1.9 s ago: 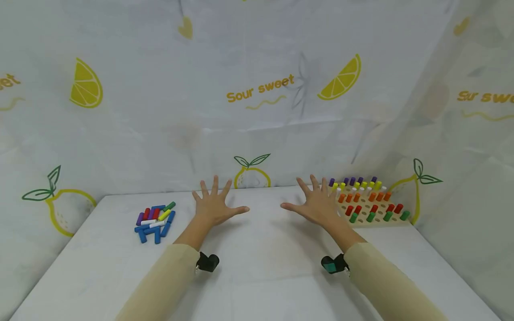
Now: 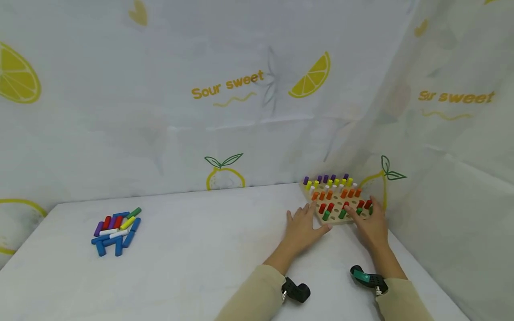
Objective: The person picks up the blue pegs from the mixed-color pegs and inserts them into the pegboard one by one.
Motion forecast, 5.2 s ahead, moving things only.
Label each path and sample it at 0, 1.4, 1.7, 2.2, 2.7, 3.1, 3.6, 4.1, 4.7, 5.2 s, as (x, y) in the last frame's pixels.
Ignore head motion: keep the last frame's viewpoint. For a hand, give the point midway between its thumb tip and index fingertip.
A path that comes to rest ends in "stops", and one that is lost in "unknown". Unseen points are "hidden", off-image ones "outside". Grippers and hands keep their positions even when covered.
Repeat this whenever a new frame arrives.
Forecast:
wooden pegboard with colored pegs: (337, 200) (325, 201) (320, 203) (307, 205) (289, 206) (272, 208) (247, 209) (227, 209) (218, 209) (218, 209)
left hand: (331, 214) (319, 215) (313, 216) (297, 218) (276, 219) (258, 220) (231, 221) (207, 223) (197, 223) (197, 223)
right hand: (368, 202) (357, 212) (351, 215) (338, 216) (320, 218) (304, 219) (278, 219) (256, 220) (247, 220) (247, 220)

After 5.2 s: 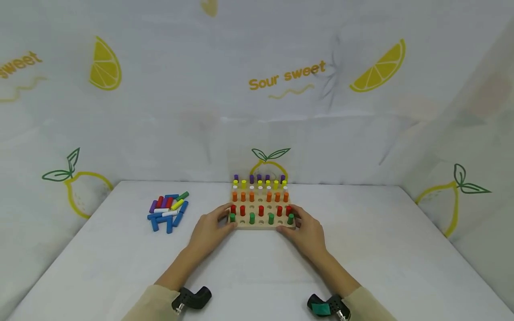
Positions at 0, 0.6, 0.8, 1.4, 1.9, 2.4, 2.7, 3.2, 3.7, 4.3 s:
blue peg: (184, 207) (184, 206) (184, 206) (183, 206) (185, 208) (186, 203) (191, 201) (201, 201) (219, 203) (232, 200)
left hand: (240, 215) (215, 204) (201, 201) (191, 204) (193, 206) (194, 202) (199, 201) (209, 202) (226, 200) (237, 196)

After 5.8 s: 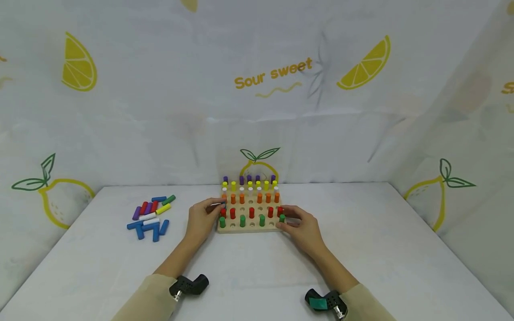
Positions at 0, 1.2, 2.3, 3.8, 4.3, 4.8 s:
left hand: (230, 204) (227, 204) (227, 206) (166, 199) stops

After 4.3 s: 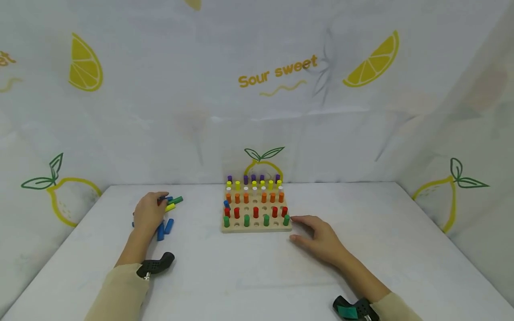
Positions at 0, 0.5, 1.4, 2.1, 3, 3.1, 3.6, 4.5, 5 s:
blue peg: (166, 199) (164, 200) (164, 190) (220, 190) (234, 200) stops
left hand: (170, 197) (172, 199) (174, 189) (228, 189) (241, 197) (241, 198) (244, 203) (244, 203) (240, 198)

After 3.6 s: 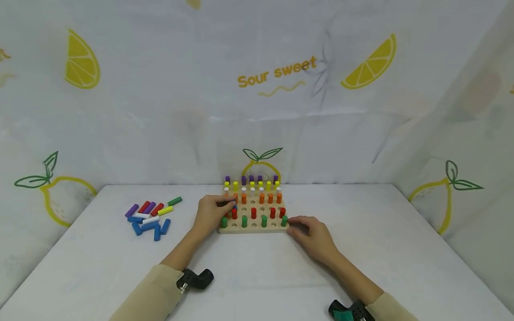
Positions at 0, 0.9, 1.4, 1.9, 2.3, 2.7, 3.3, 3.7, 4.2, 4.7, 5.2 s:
blue peg: (165, 226) (165, 226) (165, 226) (165, 226) (165, 226) (166, 224) (174, 222) (188, 219) (202, 211) (203, 206) (207, 198)
left hand: (242, 203) (242, 204) (237, 199) (218, 198) (178, 214) (173, 224) (182, 225) (196, 220) (210, 212) (212, 209) (216, 200)

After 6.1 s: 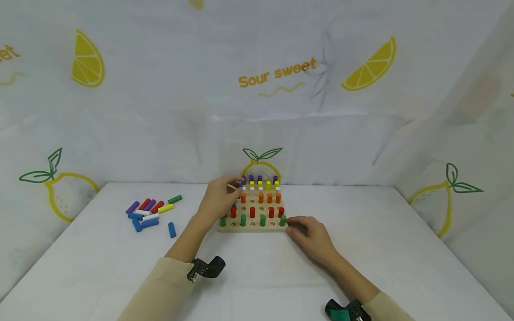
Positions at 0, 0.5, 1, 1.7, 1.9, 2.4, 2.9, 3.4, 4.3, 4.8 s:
blue peg: (239, 186) (243, 196) (243, 202) stops
blue peg: (172, 230) (172, 230) (172, 230) (172, 230) (172, 230) (172, 230) (172, 230) (172, 230) (185, 221) (204, 216)
left hand: (248, 187) (252, 193) (251, 198) (253, 203) (252, 203) (240, 202) (199, 209) (176, 225) (198, 224) (215, 218)

